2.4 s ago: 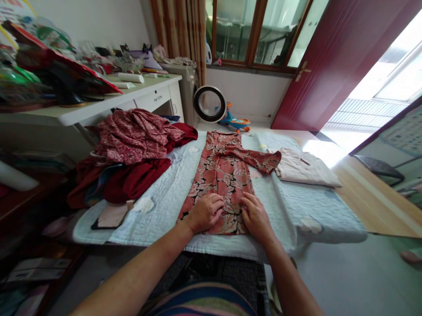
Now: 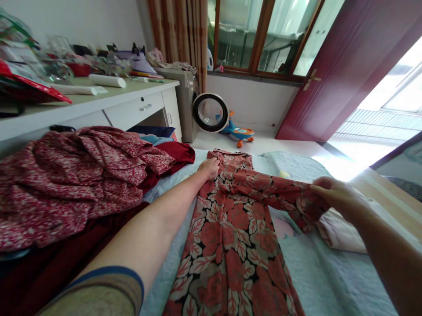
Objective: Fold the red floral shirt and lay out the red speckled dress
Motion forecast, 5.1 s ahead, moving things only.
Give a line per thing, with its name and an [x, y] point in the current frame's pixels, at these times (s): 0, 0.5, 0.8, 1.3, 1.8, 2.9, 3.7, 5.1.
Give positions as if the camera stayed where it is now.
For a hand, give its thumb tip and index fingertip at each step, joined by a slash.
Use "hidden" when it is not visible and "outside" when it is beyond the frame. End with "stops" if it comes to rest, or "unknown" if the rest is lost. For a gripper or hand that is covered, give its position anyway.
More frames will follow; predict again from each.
red floral shirt: [235, 219] [233, 222] [229, 224] [231, 222] [228, 218] stops
left hand: [219, 168]/[220, 165] [224, 169]/[226, 171] [229, 160]/[228, 167] [223, 165]/[221, 163] [221, 163]/[219, 163] [220, 163]/[220, 159] [216, 161]/[219, 157] [222, 164]/[220, 156]
right hand: [308, 187]/[310, 191] [298, 198]/[298, 200] [262, 223]/[259, 225] [203, 296]/[201, 287] [247, 201]/[234, 190] [243, 193]/[239, 192] [240, 194]/[241, 200] [235, 201]/[233, 201]

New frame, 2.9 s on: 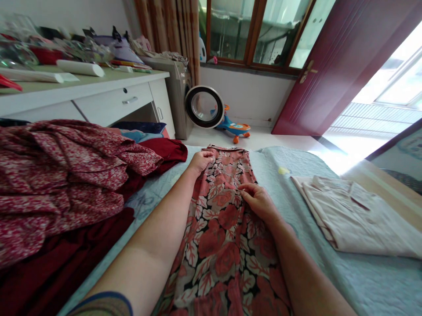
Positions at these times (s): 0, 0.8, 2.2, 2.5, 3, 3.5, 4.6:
left hand: [215, 161]/[215, 156] [210, 159]/[213, 154] [217, 162]/[214, 153] [214, 161]/[213, 156] [227, 171]/[222, 159] [233, 169]/[230, 157] [239, 179]/[241, 172]
right hand: [240, 193]/[236, 192] [237, 195]/[238, 201] [231, 202]/[229, 202] [232, 202]/[229, 202] [235, 198]/[231, 200] [231, 198]/[225, 185] [222, 206]/[229, 185]

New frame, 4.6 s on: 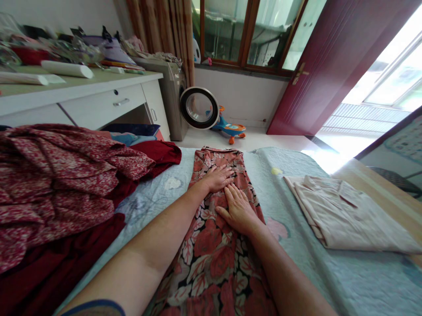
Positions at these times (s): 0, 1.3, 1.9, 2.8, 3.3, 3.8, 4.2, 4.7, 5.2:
red floral shirt: [217, 221] [218, 229] [224, 233] [227, 251] [227, 258] [230, 260] [231, 258] [226, 260] [221, 261]
left hand: [233, 180]/[236, 173] [218, 174]/[215, 164] [215, 232]/[219, 214] outside/[220, 294] outside outside/[209, 291] outside/[205, 300] outside/[202, 297] outside/[198, 304]
right hand: [216, 208]/[223, 187] [216, 236]/[222, 208] [209, 297]/[212, 247] outside/[234, 311] outside/[225, 295] outside/[232, 302] outside/[230, 294] outside/[226, 311] outside/[225, 315]

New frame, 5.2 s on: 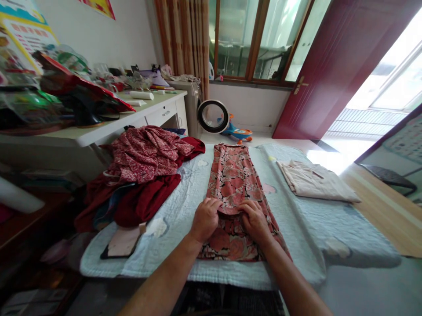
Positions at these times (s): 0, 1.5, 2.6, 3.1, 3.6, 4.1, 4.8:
left hand: [214, 210]/[224, 205] [219, 209]/[224, 209] [223, 150]/[221, 151] [223, 145]/[222, 146] [226, 149]/[225, 149] [224, 148]/[224, 146] [226, 147]/[224, 145]
right hand: [245, 214]/[237, 210] [228, 219]/[226, 208] [244, 195]/[239, 196] [244, 204]/[235, 203] [242, 206]/[234, 206] [243, 208]/[235, 207] [236, 203]/[231, 203]

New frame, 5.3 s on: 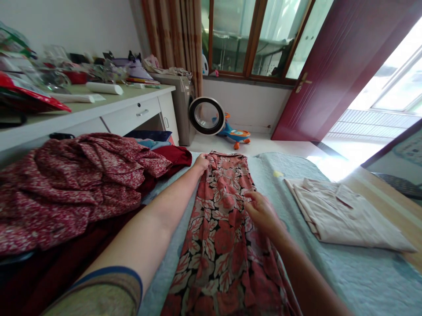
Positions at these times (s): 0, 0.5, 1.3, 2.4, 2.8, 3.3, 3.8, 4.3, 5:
red floral shirt: [227, 225] [226, 222] [221, 216] [219, 215] [219, 215] [220, 217] [220, 216] [221, 216] [227, 221]
left hand: [214, 160]/[211, 156] [214, 161]/[211, 160] [205, 162]/[204, 157] [207, 161]/[205, 154] [209, 161]/[207, 154] [206, 162]/[209, 156] [205, 166]/[202, 167] [215, 165]/[214, 162] [213, 167]/[215, 161]
right hand: [244, 203]/[242, 198] [235, 202]/[235, 194] [220, 153]/[213, 158] [219, 151]/[214, 155] [219, 149]/[211, 155] [216, 164]/[219, 162] [209, 166]/[207, 164] [218, 169]/[215, 166] [207, 253]/[206, 223]

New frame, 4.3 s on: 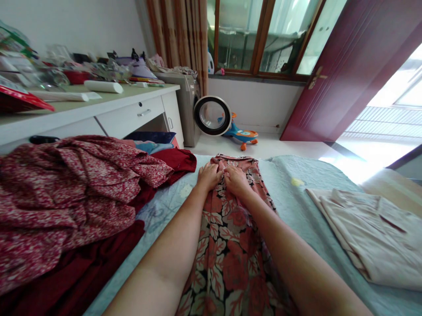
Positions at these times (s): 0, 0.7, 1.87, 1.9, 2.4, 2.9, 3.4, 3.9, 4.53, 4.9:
red floral shirt: [229, 232] [238, 242] [239, 253] [239, 253] [249, 271] [249, 278] [252, 294] [249, 305] [240, 266] [234, 255]
left hand: [222, 170]/[221, 167] [220, 173]/[222, 165] [218, 176]/[218, 171] [218, 177]/[218, 171] [227, 247]/[235, 237] outside outside outside [229, 263]/[238, 255] [228, 193]/[232, 187]
right hand: [226, 175]/[222, 171] [215, 293]/[214, 249] outside outside outside outside outside outside [249, 218]/[248, 213] [249, 215]/[247, 216]

